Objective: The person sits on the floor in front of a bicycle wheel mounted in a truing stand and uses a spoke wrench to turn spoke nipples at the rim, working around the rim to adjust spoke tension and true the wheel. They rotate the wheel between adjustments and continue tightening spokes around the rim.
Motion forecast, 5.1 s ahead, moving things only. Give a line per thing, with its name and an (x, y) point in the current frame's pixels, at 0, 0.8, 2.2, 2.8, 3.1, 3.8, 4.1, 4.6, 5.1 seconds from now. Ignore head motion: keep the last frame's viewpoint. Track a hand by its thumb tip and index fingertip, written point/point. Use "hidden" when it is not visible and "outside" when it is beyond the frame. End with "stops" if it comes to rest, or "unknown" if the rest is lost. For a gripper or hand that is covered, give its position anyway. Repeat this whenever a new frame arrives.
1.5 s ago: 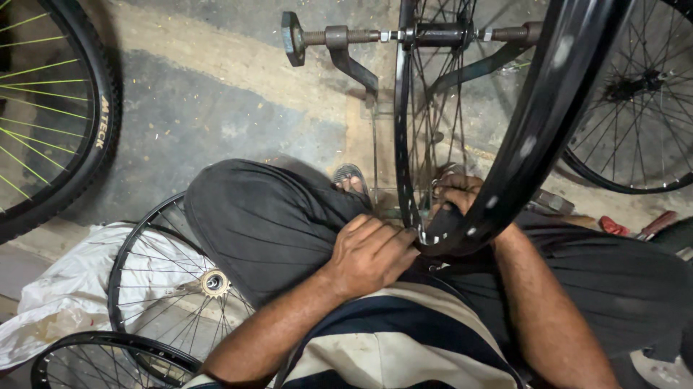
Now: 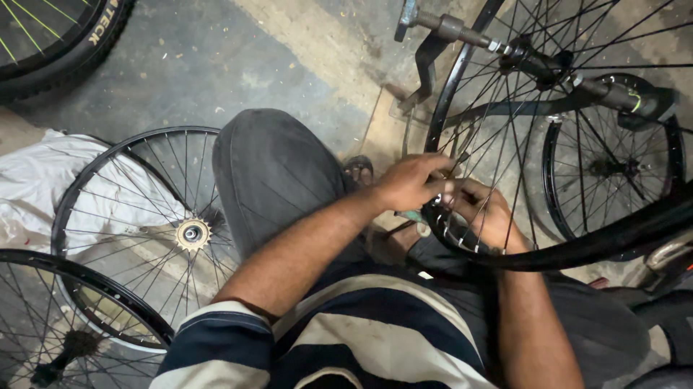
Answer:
black spoked bicycle wheel: (538, 67) (533, 73) (554, 82) (574, 82) (570, 82) (555, 75) (540, 64) (539, 66) (536, 72)
small metal spoke wrench: (444, 198) (446, 198) (481, 205) (475, 203) (479, 205) (465, 200) (444, 193) (443, 199) (443, 198)
left hand: (448, 186)/(453, 165) (444, 206)/(444, 169) (443, 256)/(450, 239) (469, 269)/(475, 251) (462, 267)/(472, 248) (460, 169)/(458, 154) (449, 175)/(449, 165) (439, 210)/(448, 191) (445, 198)/(439, 171)
right hand: (446, 202)/(444, 191) (450, 201)/(442, 189) (487, 212)/(491, 202) (483, 209)/(485, 198) (484, 214)/(490, 199) (479, 208)/(475, 192) (450, 200)/(447, 184) (453, 210)/(458, 197) (447, 203)/(438, 185)

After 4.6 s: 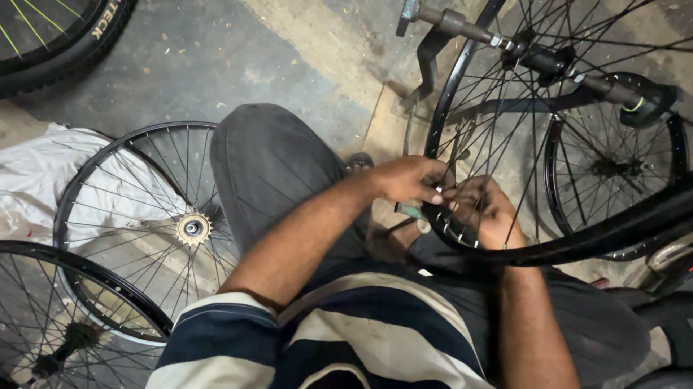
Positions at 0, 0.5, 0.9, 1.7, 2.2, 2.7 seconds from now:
black spoked bicycle wheel: (541, 62) (538, 68) (539, 78) (556, 80) (574, 83) (548, 77)
left hand: (440, 205)/(449, 186) (446, 194)/(440, 166) (444, 180)/(445, 159) (464, 171)/(465, 156) (477, 270)/(478, 255) (416, 245)/(413, 232)
right hand: (454, 206)/(459, 192) (448, 199)/(440, 181) (441, 199)/(441, 185) (439, 194)/(442, 185) (504, 187)/(498, 180) (505, 184)/(504, 184)

